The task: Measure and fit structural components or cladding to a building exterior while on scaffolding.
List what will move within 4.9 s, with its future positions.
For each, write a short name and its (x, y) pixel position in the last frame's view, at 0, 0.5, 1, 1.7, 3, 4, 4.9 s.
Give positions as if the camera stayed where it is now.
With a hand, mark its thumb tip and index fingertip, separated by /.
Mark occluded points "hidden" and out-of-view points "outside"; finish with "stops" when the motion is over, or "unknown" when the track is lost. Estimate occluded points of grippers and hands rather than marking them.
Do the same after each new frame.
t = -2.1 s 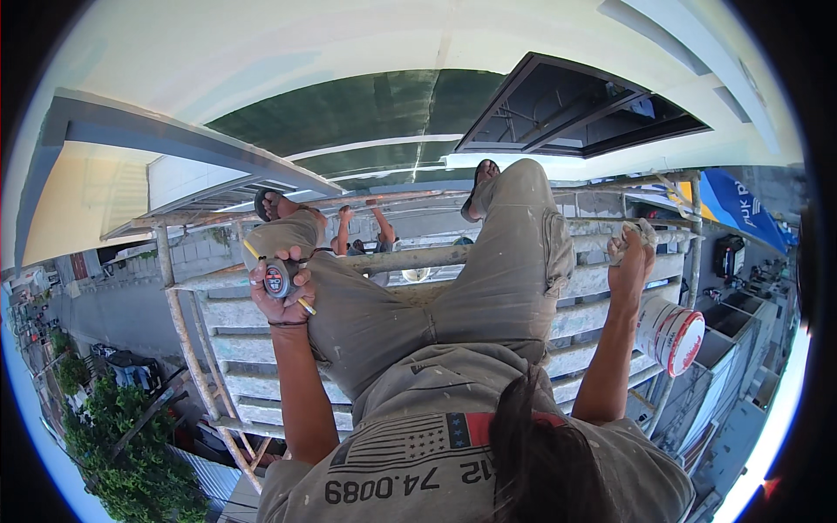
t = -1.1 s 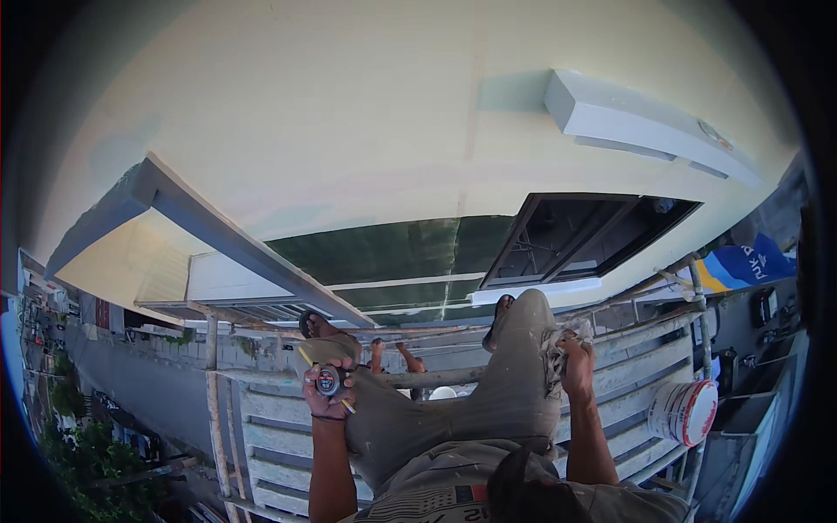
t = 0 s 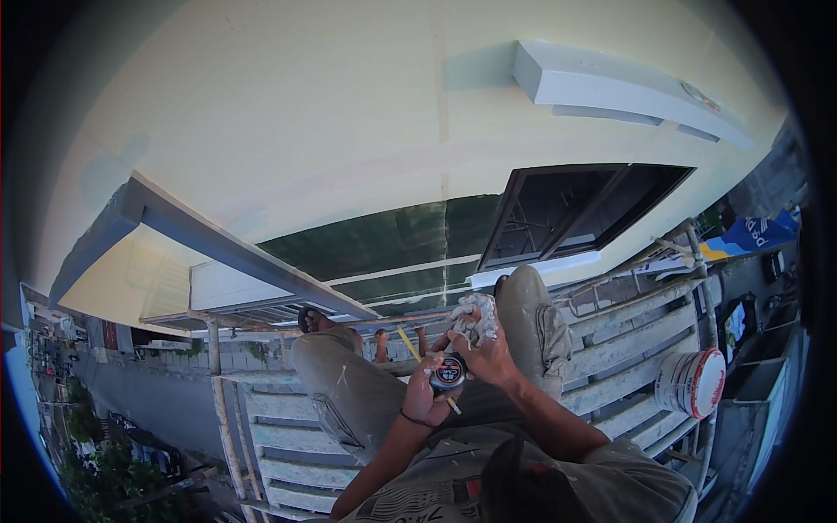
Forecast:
tape measure: (447, 374) (432, 409) (426, 399) (418, 385) (385, 376) (367, 379) (366, 360)
yellow pencil: (426, 367) (412, 369) (423, 353) (403, 380) (370, 376) (360, 383) (359, 364)
left hand: (435, 357)/(446, 341) (426, 389)/(443, 385) (438, 405)/(451, 385) (403, 371)/(427, 366) (364, 367)/(393, 344) (352, 367)/(377, 344) (350, 346)/(375, 329)
right hand: (457, 336)/(462, 307) (491, 384)/(472, 359) (537, 388)/(524, 372) (458, 397)/(443, 351) (546, 274)/(541, 260) (602, 276)/(590, 299) (619, 322)/(610, 338)

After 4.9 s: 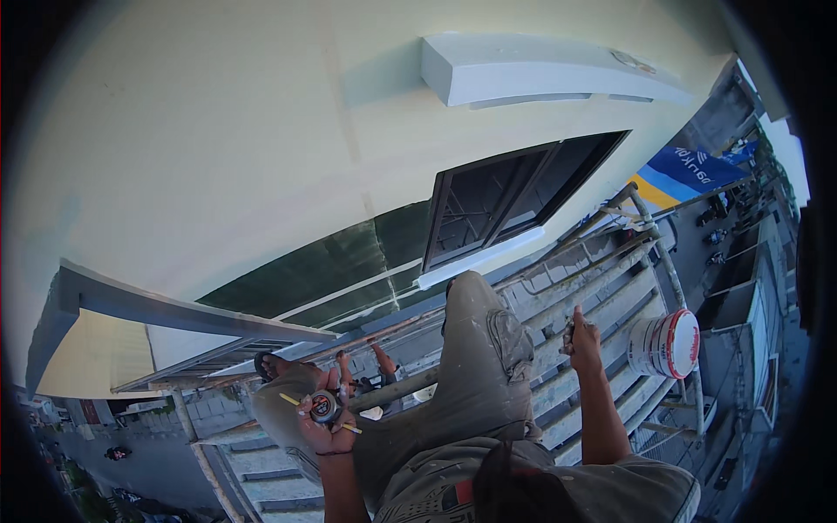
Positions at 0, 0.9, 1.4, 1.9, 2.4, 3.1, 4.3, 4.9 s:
tape measure: (324, 408) (326, 405) (335, 399) (330, 413) (338, 417) (335, 423) (419, 372) (448, 374)
yellow pencil: (319, 413) (324, 411) (330, 407) (324, 419) (329, 426) (324, 433) (352, 399) (396, 369)
left hand: (305, 398)/(325, 375) (306, 395)/(328, 373) (321, 389)/(342, 372) (310, 406)/(330, 383) (320, 414)/(313, 393) (317, 416)/(328, 396) (380, 396)/(388, 380) (436, 391)/(427, 388)
right hand: (576, 309)/(569, 327) (584, 338)/(586, 339) (590, 347)/(596, 338) (586, 326)/(589, 322) (586, 323)/(593, 312) (569, 310)/(579, 295) (423, 391)/(404, 360) (441, 401)/(439, 350)

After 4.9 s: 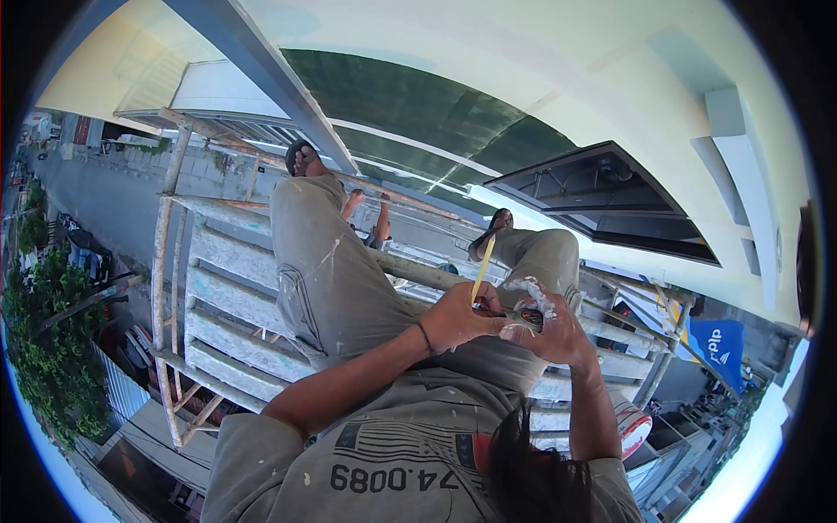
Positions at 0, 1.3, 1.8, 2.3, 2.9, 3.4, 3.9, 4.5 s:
tape measure: (526, 314) (777, 318) hidden (765, 401) (759, 312) (781, 373) (777, 197) (688, 208)
yellow pencil: (483, 268) (474, 191) (440, 204) (473, 214) (440, 191) (422, 179) (401, 166) (384, 166)
left hand: (505, 322)/(494, 310) (477, 172)/(490, 164) (449, 192)/(459, 187) (475, 197)/(486, 194) (452, 178)/(457, 173) (428, 175)/(431, 169) (405, 137)/(422, 133) (397, 149)/(408, 148)
right hand: (504, 335)/(527, 284) (778, 307)/(788, 297) unknown

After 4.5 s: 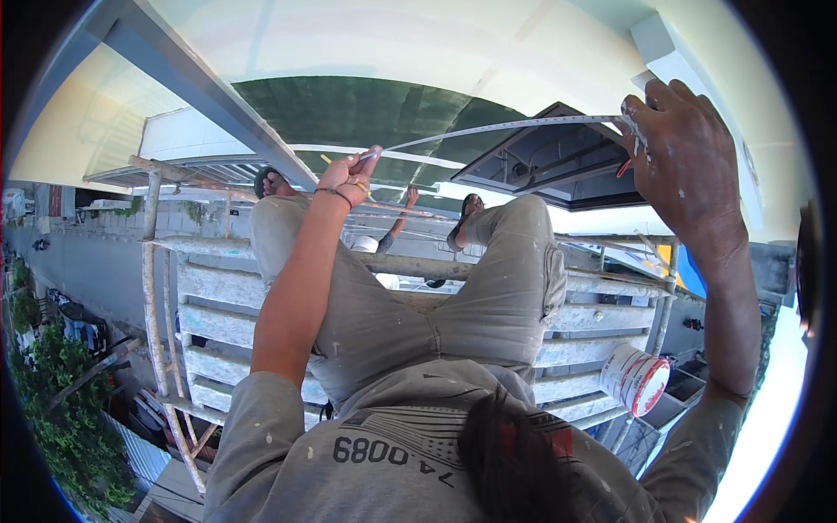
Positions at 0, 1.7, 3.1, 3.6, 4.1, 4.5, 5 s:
tape measure: (636, 133) (540, 253) (544, 256) (544, 252) stops
yellow pencil: (345, 174) (328, 194) (326, 202) (329, 205) (322, 202) (323, 202) (329, 199)
left hand: (354, 156)/(364, 152) (324, 167)/(329, 166) (329, 183)/(334, 180) (335, 185)/(340, 181) (329, 180)/(334, 178) stops
right hand: (640, 123)/(639, 114) (539, 247)/(544, 242) stops

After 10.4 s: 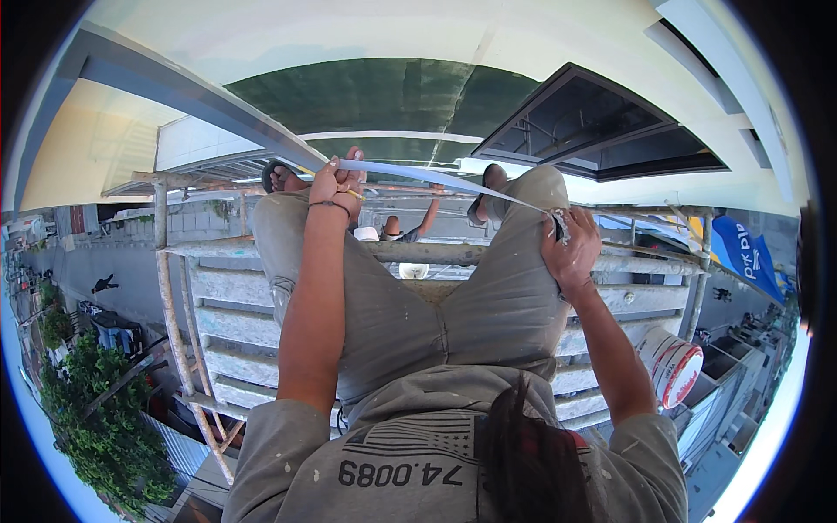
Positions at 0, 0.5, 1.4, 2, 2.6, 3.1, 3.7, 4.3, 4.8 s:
tape measure: (558, 226) (554, 226) (550, 227) (552, 227) (517, 173) (381, 229) (359, 248) (362, 242) (372, 236)
left hand: (333, 158)/(336, 157) (326, 161)/(333, 159) (324, 162)/(330, 159) (323, 162)/(330, 160) (320, 161)/(326, 156) (343, 175)/(353, 177) (327, 187)/(337, 185) (336, 187)/(345, 184) (348, 185)/(356, 185)
right hand: (552, 219)/(557, 212) (549, 222)/(556, 211) (551, 223)/(558, 213) (549, 222)/(556, 212) (495, 188)/(504, 186) (458, 86)/(452, 88) (489, 77)/(528, 87) (495, 83)/(531, 92) (520, 94)/(530, 95)

